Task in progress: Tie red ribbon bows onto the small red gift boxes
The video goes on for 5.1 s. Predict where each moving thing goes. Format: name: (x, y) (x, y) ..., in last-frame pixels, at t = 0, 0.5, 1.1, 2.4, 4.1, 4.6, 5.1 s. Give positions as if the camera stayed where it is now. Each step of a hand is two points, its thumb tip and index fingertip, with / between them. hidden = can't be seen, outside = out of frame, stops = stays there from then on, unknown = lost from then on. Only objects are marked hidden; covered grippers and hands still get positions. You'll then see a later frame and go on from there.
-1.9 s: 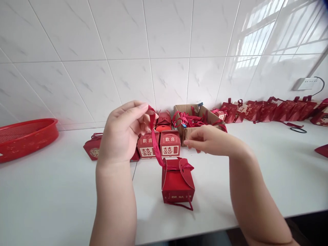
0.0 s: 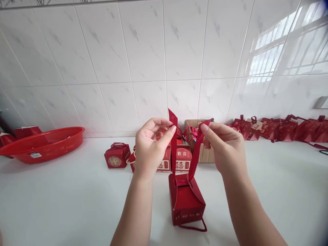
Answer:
small red gift box: (187, 200) (187, 200) (193, 206) (188, 204) stops
red satin ribbon: (194, 161) (205, 154) (210, 157) (202, 165) (201, 171) (189, 148) (186, 145)
left hand: (176, 128)/(171, 127) (185, 132)/(181, 129) (184, 130)/(181, 127) (192, 132)/(183, 124) unknown
right hand: (203, 127)/(202, 129) (217, 121)/(215, 123) (216, 122)/(215, 122) (208, 125)/(205, 127) (194, 148)/(202, 159) (193, 141)/(193, 152) (188, 142)/(190, 153)

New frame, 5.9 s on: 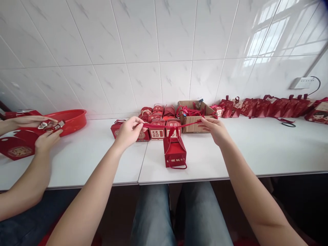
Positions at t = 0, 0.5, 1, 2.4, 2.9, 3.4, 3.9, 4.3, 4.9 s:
small red gift box: (175, 152) (175, 152) (177, 155) (177, 160) stops
red satin ribbon: (173, 128) (174, 143) (176, 141) (179, 146) (181, 142) (178, 143) (175, 142) stops
left hand: (144, 125)/(143, 125) (132, 150)/(132, 148) (176, 148)/(173, 140) (172, 143)/(165, 150) (173, 139)/(170, 138) (181, 134)/(180, 134) (173, 145)/(167, 149) (176, 132)/(177, 133) (174, 143)/(172, 142)
right hand: (201, 118)/(198, 121) (215, 145)/(214, 149) (184, 144)/(181, 140) (186, 144)/(193, 151) (186, 141)/(183, 141) (178, 143)/(178, 144) (177, 141)/(177, 144) (177, 145)/(177, 148) (175, 143)/(177, 145)

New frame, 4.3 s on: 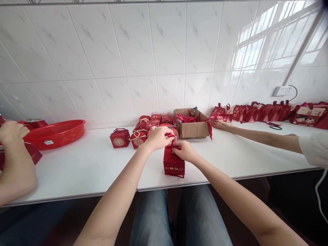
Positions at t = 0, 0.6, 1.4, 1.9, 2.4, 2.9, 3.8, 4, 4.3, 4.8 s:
small red gift box: (174, 163) (174, 163) (174, 163) (171, 166) stops
red satin ribbon: (173, 145) (173, 146) (172, 149) (174, 151) (174, 151) (176, 157) (176, 160) (175, 161) (175, 159) (176, 158)
left hand: (173, 137)/(173, 139) (171, 148)/(169, 148) (170, 149)/(169, 149) (171, 148)/(171, 148) (172, 153)/(173, 151) (169, 154)/(174, 154) (166, 154)/(172, 149) (162, 153)/(168, 150) (163, 156)/(166, 156) (164, 156)/(165, 156)
right hand: (174, 150)/(174, 153) (172, 147)/(174, 150) (171, 151)/(171, 150) (172, 149)/(172, 154) (173, 149)/(171, 155) (181, 155)/(177, 153) (181, 154)/(168, 155) (184, 157)/(169, 158) (180, 155)/(177, 154) (175, 152)/(181, 157)

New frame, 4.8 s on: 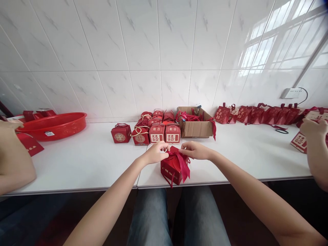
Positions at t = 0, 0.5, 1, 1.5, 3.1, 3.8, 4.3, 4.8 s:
small red gift box: (174, 167) (174, 168) (172, 168) (172, 169) (176, 172) (174, 168) (209, 146) (235, 129)
red satin ribbon: (179, 157) (176, 154) (177, 153) (174, 153) (177, 157) (174, 156) (208, 138) (237, 123)
left hand: (167, 155)/(167, 154) (172, 150)/(166, 155) (177, 151)/(167, 153) (178, 153)/(167, 157) (179, 156)/(173, 156) (162, 165)/(164, 162) (165, 167)/(163, 155) (166, 169)/(165, 160)
right hand: (178, 151)/(185, 156) (174, 155)/(186, 154) (177, 144)/(184, 152) (175, 147)/(183, 153) (181, 148)/(188, 155) (188, 178)/(181, 152) unknown

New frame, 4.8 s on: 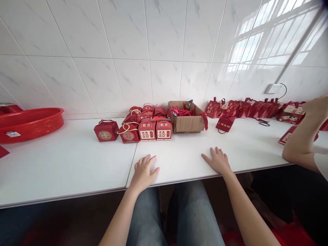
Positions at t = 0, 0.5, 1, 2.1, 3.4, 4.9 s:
small red gift box: (106, 131) (106, 131) hidden hidden (160, 153) (160, 153)
left hand: (157, 168)/(156, 158) (128, 149)/(106, 146) unknown
right hand: (203, 154)/(211, 149) (204, 155)/(211, 150) (204, 155)/(211, 150) (204, 156)/(212, 151) (204, 155)/(212, 150) (205, 129)/(203, 128)

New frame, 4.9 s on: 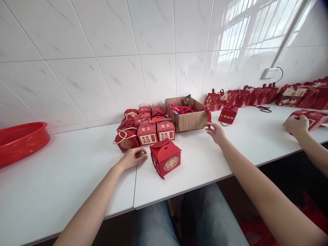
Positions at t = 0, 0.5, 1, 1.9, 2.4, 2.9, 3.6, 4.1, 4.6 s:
red satin ribbon: (208, 116) (216, 113) (196, 140) (203, 145) (205, 138) (206, 138) (201, 137) (201, 140) (191, 138)
left hand: (148, 156)/(146, 155) (148, 156)/(146, 155) (147, 156)/(146, 155) (147, 156)/(146, 155) (148, 156)/(146, 155) (148, 156)/(146, 155) (148, 156)/(146, 155) (155, 153)/(161, 138) (162, 166)/(165, 139)
right hand: (210, 124)/(208, 123) (228, 120)/(223, 118) (199, 137)/(196, 139) (201, 131)/(197, 131) (206, 132)/(207, 129) (212, 133)/(215, 129) (206, 127)/(205, 130) (194, 131)/(192, 129) (187, 136)/(175, 136)

